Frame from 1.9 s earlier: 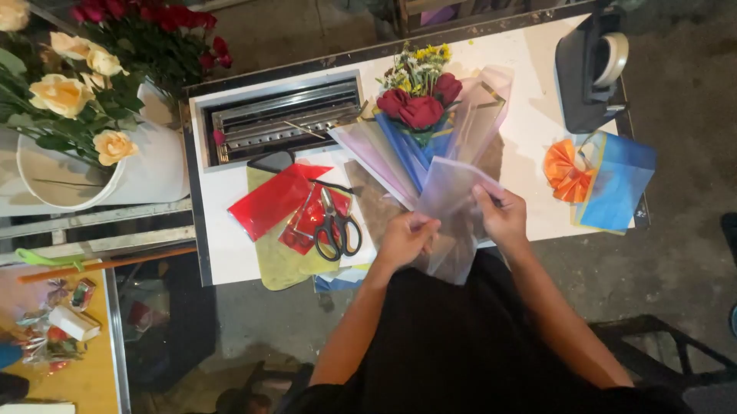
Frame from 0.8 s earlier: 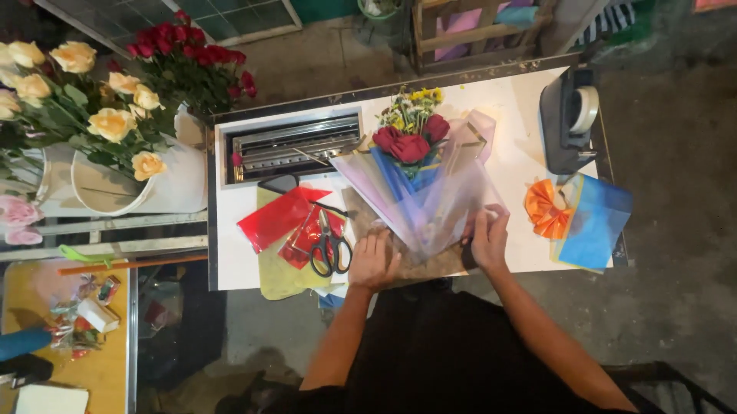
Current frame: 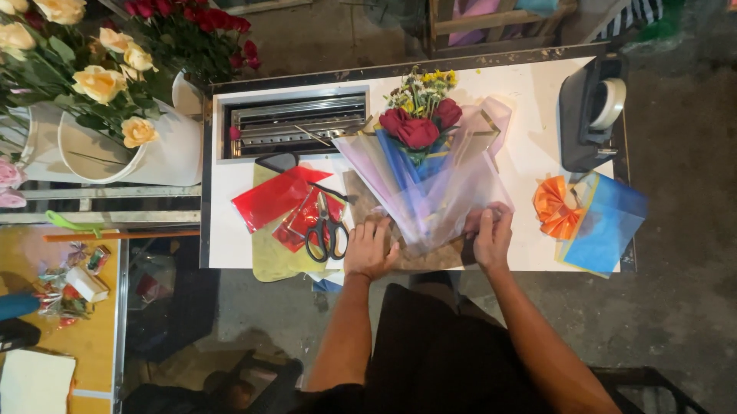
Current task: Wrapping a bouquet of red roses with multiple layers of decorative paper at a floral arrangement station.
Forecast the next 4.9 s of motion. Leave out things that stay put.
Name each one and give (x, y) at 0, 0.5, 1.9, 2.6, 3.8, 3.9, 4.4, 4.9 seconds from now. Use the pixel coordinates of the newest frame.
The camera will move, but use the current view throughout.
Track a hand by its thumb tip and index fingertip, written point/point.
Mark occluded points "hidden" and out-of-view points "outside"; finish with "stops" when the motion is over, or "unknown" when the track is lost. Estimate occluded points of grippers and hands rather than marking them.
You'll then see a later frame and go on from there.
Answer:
translucent pale pink wrapping sheet: (463, 202) (463, 199) (459, 208) (458, 175) (457, 242) (457, 239) (460, 244) (468, 252)
left hand: (398, 244)/(388, 216) (397, 243)/(388, 217) (398, 246)/(385, 222) (386, 176)/(344, 167) (397, 189)/(378, 167) (396, 190)/(376, 169) (416, 205)/(400, 176) (434, 215)/(393, 177)
right hand: (490, 211)/(489, 204) (487, 210)/(484, 206) (479, 210)/(473, 217) (478, 163)/(481, 162) (466, 219)/(474, 213) (470, 218)/(476, 208) (474, 227)/(475, 212) (475, 234)/(474, 224)

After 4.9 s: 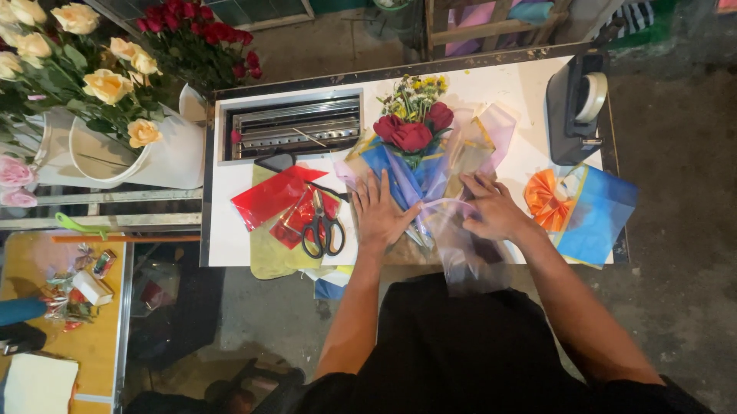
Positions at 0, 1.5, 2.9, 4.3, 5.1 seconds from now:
translucent pale pink wrapping sheet: (461, 244) (453, 253) (466, 256) (464, 253) (479, 240)
left hand: (424, 205)/(383, 170) (411, 223)/(393, 181) outside (515, 291)/(574, 327) (471, 223)/(458, 198)
right hand: (466, 226)/(466, 217) (454, 235)/(456, 230) (484, 227)/(484, 237) (489, 225)/(487, 234) (491, 233)/(483, 229)

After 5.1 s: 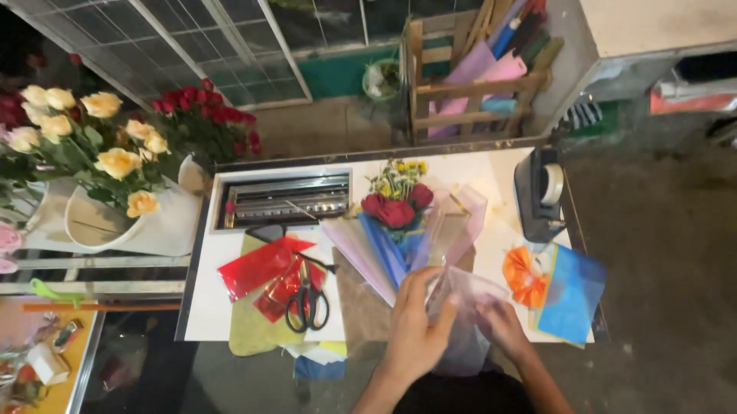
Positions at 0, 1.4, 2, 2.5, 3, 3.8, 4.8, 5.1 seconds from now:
translucent pale pink wrapping sheet: (466, 316) (439, 304) (420, 282) (428, 278) (427, 285) (362, 300) (352, 310) (354, 295)
left hand: (456, 302)/(443, 277) (410, 275)/(424, 281) (383, 270)/(399, 267) (389, 283)/(395, 276) (387, 291)/(395, 285) (322, 307)/(327, 305) (319, 317)/(329, 322) (322, 293)/(331, 298)
right hand: (478, 307)/(470, 303) (460, 291)/(458, 295) (464, 297)/(461, 291) (481, 290)/(499, 266) (484, 291)/(502, 269) (411, 334)/(416, 308) (404, 309)/(399, 267) (405, 314)/(401, 263)

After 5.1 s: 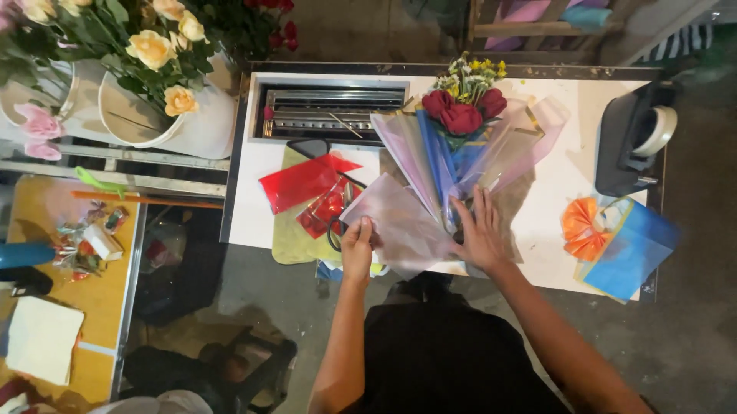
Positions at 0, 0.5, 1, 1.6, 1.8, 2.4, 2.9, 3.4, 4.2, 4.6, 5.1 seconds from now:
translucent pale pink wrapping sheet: (397, 224) (381, 213) (424, 209) (442, 205) (443, 198) (447, 198) (448, 200) (447, 201) (536, 215) (527, 212) (534, 222)
left hand: (365, 219)/(373, 225) (366, 199)/(374, 206) (406, 201)/(407, 200) (415, 203)/(416, 208) (414, 199)/(416, 204) (410, 192)/(419, 202) (409, 192)/(419, 201) (408, 192)/(418, 201) (427, 201)/(417, 193) (423, 201)/(422, 193) (420, 199)/(428, 187)
right hand: (445, 249)/(451, 198) (441, 241)/(462, 203) (476, 213)/(487, 207) (497, 193)/(520, 179) (493, 193)/(504, 186) (496, 195)/(493, 199) (501, 197)/(498, 202) (500, 196)/(497, 200) (597, 222)/(594, 224) (557, 214)/(600, 203) (436, 208)/(459, 182)

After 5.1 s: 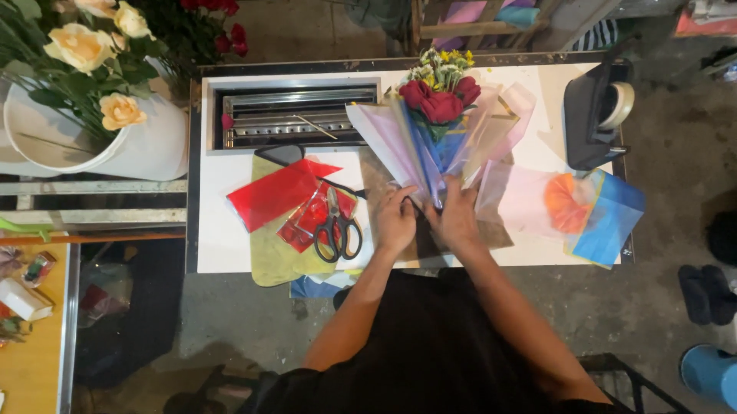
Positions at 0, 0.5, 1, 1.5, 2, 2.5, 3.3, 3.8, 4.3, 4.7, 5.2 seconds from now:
wrapped red rose bouquet: (440, 135) (444, 133) (442, 132) (447, 133) (454, 123) (521, 100) (444, 145) (448, 155) (446, 151) (448, 153) (453, 151)
left hand: (409, 199)/(415, 186) (423, 195)/(418, 184) (427, 188)/(390, 175) (447, 182)/(411, 180) (424, 183)/(431, 173) (484, 198)/(495, 171) (453, 213)/(447, 195) (445, 225)/(440, 194) (445, 230)/(422, 194) (451, 230)/(423, 184) (447, 235)/(423, 187)
right hand: (426, 206)/(446, 177) (451, 196)/(469, 176) (438, 202)/(462, 177) (437, 215)/(464, 181) (454, 199)/(478, 178) (496, 191)/(507, 166) (457, 218)/(444, 220) (449, 222)/(435, 222) (456, 217)/(443, 231) (469, 212)/(459, 222) (543, 182)/(546, 183)

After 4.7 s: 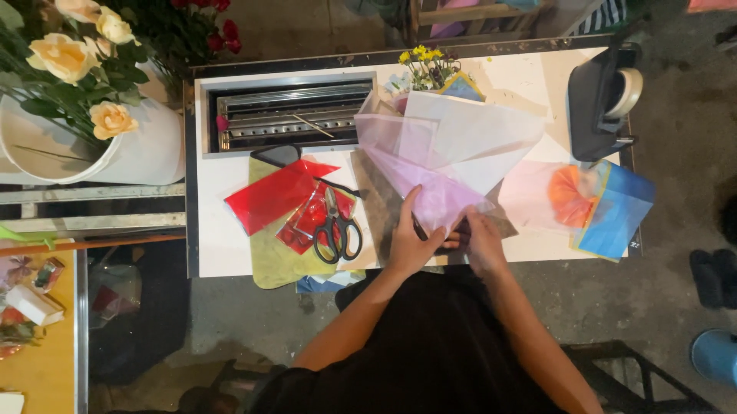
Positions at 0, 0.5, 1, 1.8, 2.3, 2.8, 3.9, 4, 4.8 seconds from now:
right hand: (468, 205)/(458, 216) (544, 172)/(547, 173) (629, 114)/(622, 123) (615, 150)/(603, 168) (576, 166)/(575, 175) (448, 202)/(454, 201) (450, 197)/(457, 192) (453, 190)/(460, 184) (435, 243)/(434, 203)

